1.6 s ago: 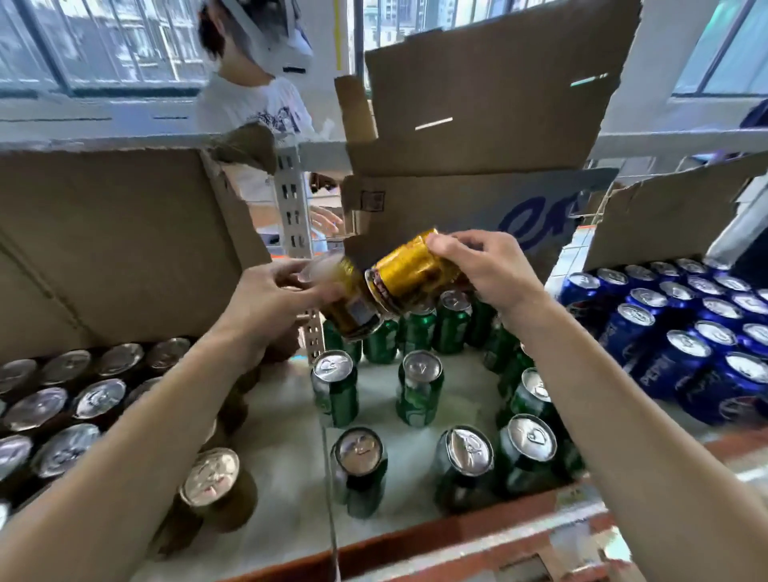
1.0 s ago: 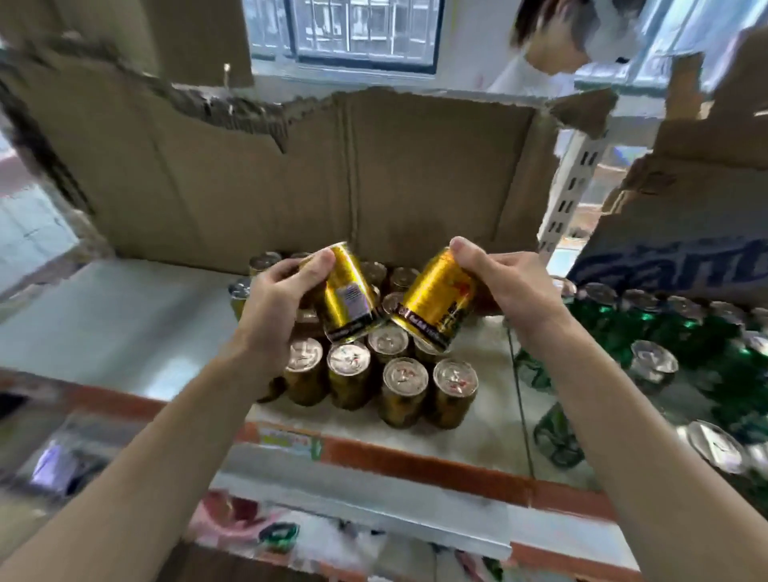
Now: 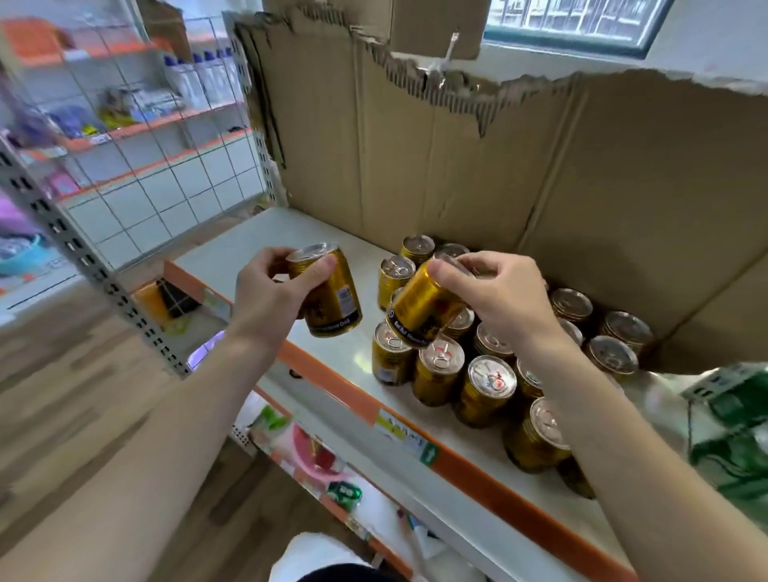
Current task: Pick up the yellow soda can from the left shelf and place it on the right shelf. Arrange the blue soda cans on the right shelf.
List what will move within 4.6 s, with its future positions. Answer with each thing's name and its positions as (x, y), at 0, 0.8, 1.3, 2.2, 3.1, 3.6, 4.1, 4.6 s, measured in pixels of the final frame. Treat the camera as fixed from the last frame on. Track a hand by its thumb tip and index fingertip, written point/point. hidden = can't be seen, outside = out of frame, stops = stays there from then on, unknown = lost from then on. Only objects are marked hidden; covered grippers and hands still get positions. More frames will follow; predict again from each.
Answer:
yellow soda can: (326, 289) (353, 286) (339, 283) (354, 287) (362, 290) hidden hidden hidden
yellow soda can: (427, 301) (338, 296) (340, 313) (348, 329) (388, 348) hidden hidden hidden
left hand: (330, 257)/(306, 252) (364, 305)/(368, 276) (327, 247)/(344, 265) (364, 324)/(371, 269) (389, 359)/(393, 308) outside unknown
right hand: (433, 262)/(443, 265) (323, 279)/(373, 268) (317, 296)/(369, 293) (383, 320)/(432, 302) (474, 380)/(525, 356) outside unknown

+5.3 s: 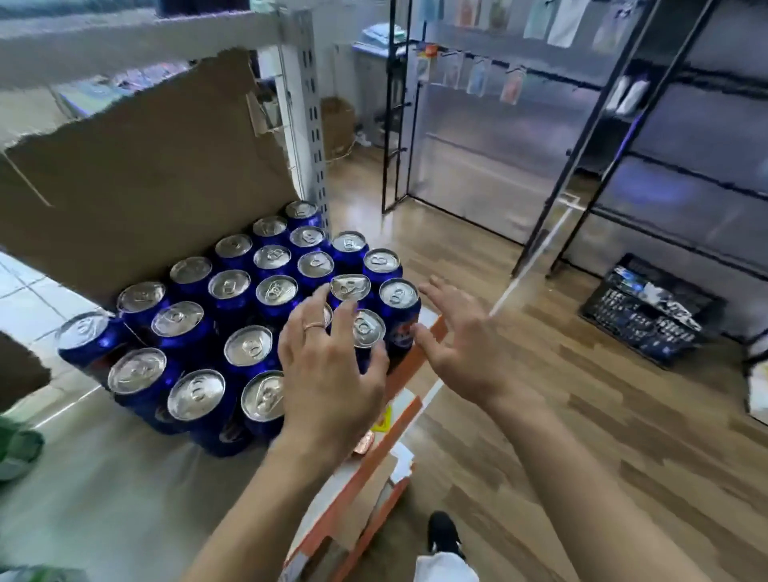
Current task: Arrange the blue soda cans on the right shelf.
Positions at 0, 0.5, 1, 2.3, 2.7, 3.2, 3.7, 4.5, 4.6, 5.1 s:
blue Pepsi can: (348, 252) (348, 252) (348, 252) (353, 245) (343, 226) (336, 239) (336, 229) stops
blue Pepsi can: (314, 272) (314, 272) (314, 272) (314, 272) (314, 272) (314, 272) (315, 273) (314, 276) (316, 275) (332, 263)
blue Pepsi can: (382, 268) (382, 268) (382, 268) (382, 268) (382, 268) (382, 268) (383, 267) (364, 253) stops
left hand: (377, 345)/(350, 305) (377, 289)/(336, 273) (376, 293)/(339, 283) (326, 239)/(296, 229) (323, 242)/(310, 231) (318, 248)/(300, 237) (330, 254)/(287, 258) (333, 264)/(298, 268) (334, 267)/(304, 266) (344, 264)/(323, 236)
right hand: (411, 325)/(417, 282) (382, 284)/(365, 258) (383, 283)/(367, 260) (358, 250)/(353, 243) (345, 229)/(336, 220) (337, 238)/(319, 219) (391, 264)/(360, 251) (371, 257)/(353, 236) stops

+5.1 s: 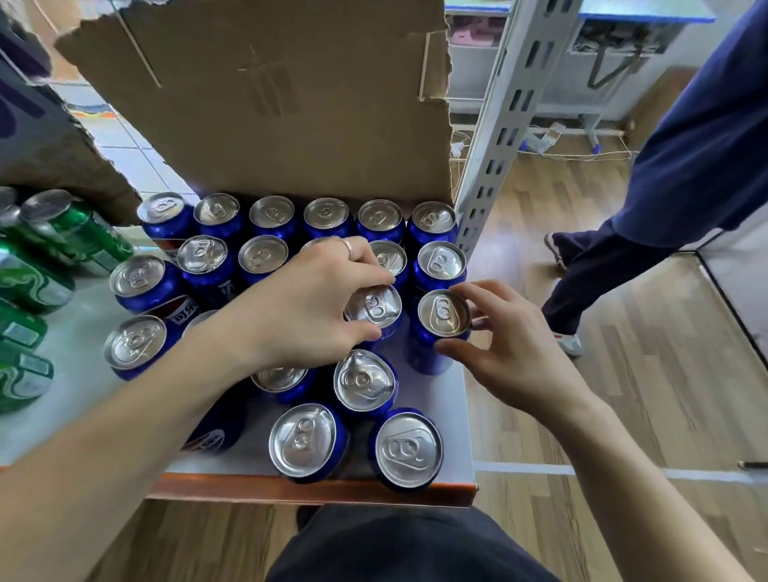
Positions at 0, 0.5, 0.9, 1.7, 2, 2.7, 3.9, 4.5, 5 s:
blue Pepsi can: (406, 450) (406, 450) (406, 450) (425, 429) (446, 390) (393, 416) stops
blue Pepsi can: (202, 324) (202, 324) (202, 324) (202, 324) (202, 324) (199, 359) (229, 321) (238, 325) (247, 329)
blue Pepsi can: hidden (274, 307) (274, 307) (274, 307) (274, 307) (274, 307) (304, 313) (307, 322) hidden
left hand: (380, 330)/(394, 276) (378, 336)/(394, 286) (378, 362)/(373, 311) (381, 422)/(355, 360) (388, 425)/(370, 352) (249, 373)/(241, 323) (231, 326)/(232, 287) (217, 337)/(217, 291) (142, 284)/(129, 234)
right hand: (435, 345)/(441, 295) (434, 342)/(438, 293) (457, 370)/(477, 316) (410, 462)/(437, 389) (421, 417)/(454, 358) (368, 380)/(387, 324) (283, 335)/(303, 292) (259, 328)/(278, 277) (206, 328)/(198, 288)

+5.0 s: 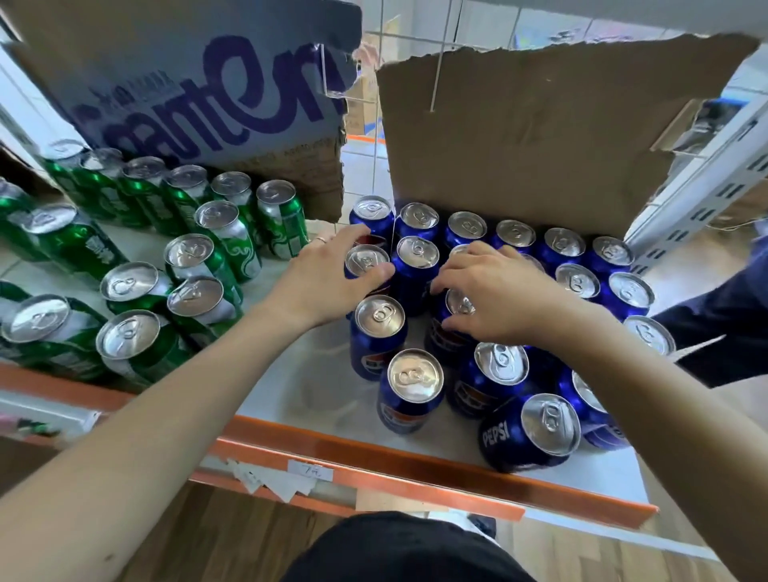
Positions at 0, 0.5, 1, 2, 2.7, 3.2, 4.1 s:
blue Pepsi can: (532, 433) (532, 433) (532, 433) (532, 433) (532, 433) (532, 433) (515, 407)
blue Pepsi can: (490, 378) (490, 378) (489, 378) (410, 333) (404, 310) stops
blue Pepsi can: (378, 336) (378, 336) (381, 337) (332, 316) (352, 303) (356, 303) (348, 299)
blue Pepsi can: (366, 271) (362, 262) (364, 248) stops
left hand: (390, 270)/(370, 227) (378, 256)/(366, 233) (417, 342)/(400, 300) (341, 316)/(344, 268) (359, 225)/(340, 220) (377, 238)/(367, 233) (433, 421)/(427, 344)
right hand: (436, 316)/(424, 281) (452, 322)/(440, 281) (473, 370)/(493, 333) (403, 339)/(406, 319) (402, 317)/(413, 248) (416, 325)/(424, 257) (524, 429)/(545, 391)

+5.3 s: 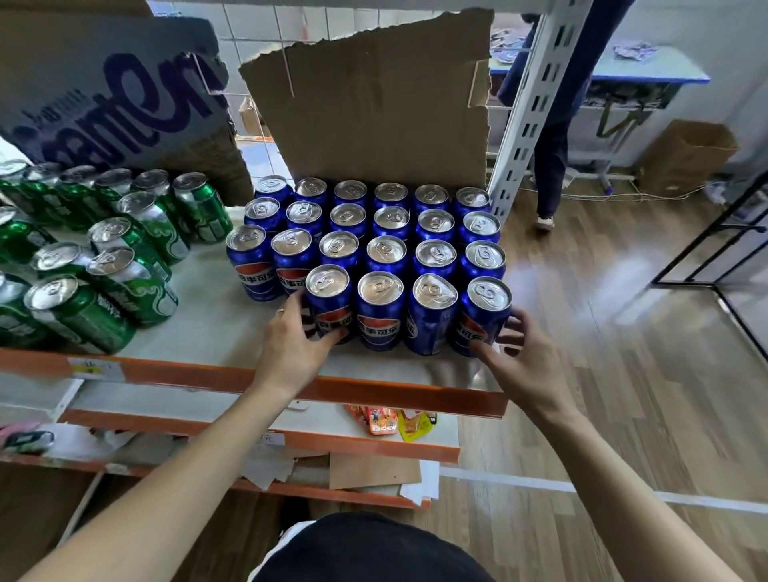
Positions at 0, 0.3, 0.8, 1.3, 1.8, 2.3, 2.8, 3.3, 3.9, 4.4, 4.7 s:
blue Pepsi can: (253, 262) (253, 262) (253, 262) (253, 262) (253, 262) (253, 262) (257, 299) (282, 301) stops
left hand: (343, 329)/(314, 292) (344, 328)/(316, 294) (345, 310)/(311, 272) (384, 320)/(370, 263) (380, 309)/(368, 269) (261, 261)/(233, 230) (268, 308)/(238, 273) (300, 327)/(268, 283) (302, 322)/(262, 285) (392, 320)/(386, 277) (388, 322)/(382, 271)
right hand: (469, 343)/(494, 308) (469, 342)/(495, 307) (461, 321)/(495, 272) (465, 328)/(497, 289) (472, 326)/(492, 284) (474, 329)/(488, 286) (471, 328)/(486, 288) (466, 337)/(491, 296) (472, 327)/(504, 278) (421, 318)/(429, 268) (438, 322)/(434, 252)

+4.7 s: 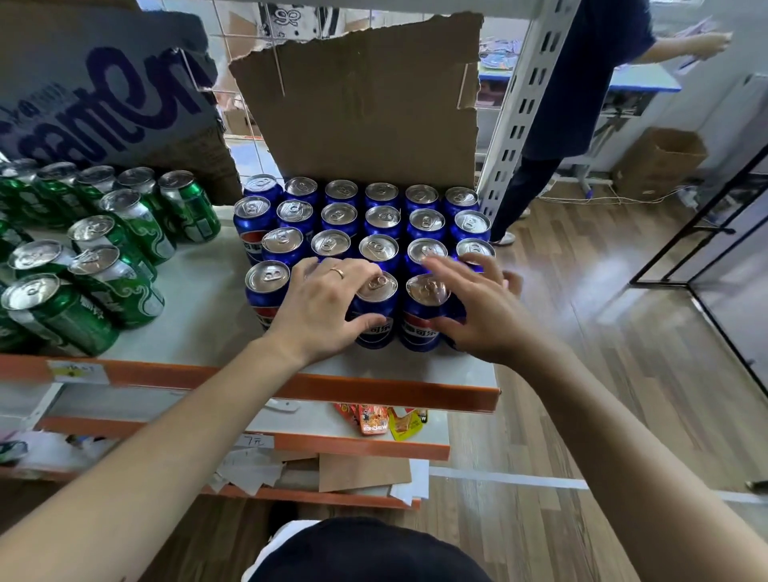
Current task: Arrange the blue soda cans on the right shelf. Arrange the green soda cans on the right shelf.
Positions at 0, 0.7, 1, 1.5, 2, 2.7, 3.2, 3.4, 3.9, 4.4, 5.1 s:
blue Pepsi can: (474, 312) (475, 312) (473, 312) (477, 312) (483, 315) (481, 318) (475, 313) (475, 313) (496, 302) (496, 302) hidden
blue Pepsi can: (270, 294) (270, 294) (277, 298) (279, 302) (279, 311) (274, 307) (278, 301) (278, 300) (273, 285) stops
left hand: (381, 319)/(375, 269) (231, 263)/(231, 253) (274, 265)/(284, 246) (265, 248)/(268, 237) (254, 199)/(265, 199) (237, 249)/(265, 239) (255, 262)/(279, 260) (257, 260)/(280, 260) (254, 266)/(244, 236) outside outside
right hand: (430, 319)/(426, 250) (504, 266)/(507, 251) (483, 255)/(468, 256) (499, 222)/(477, 216) (483, 215)/(467, 227) (512, 262)/(485, 249) (492, 262)/(467, 243) (490, 262)/(474, 246) (379, 253)/(398, 211) (28, 310)/(68, 249) outside

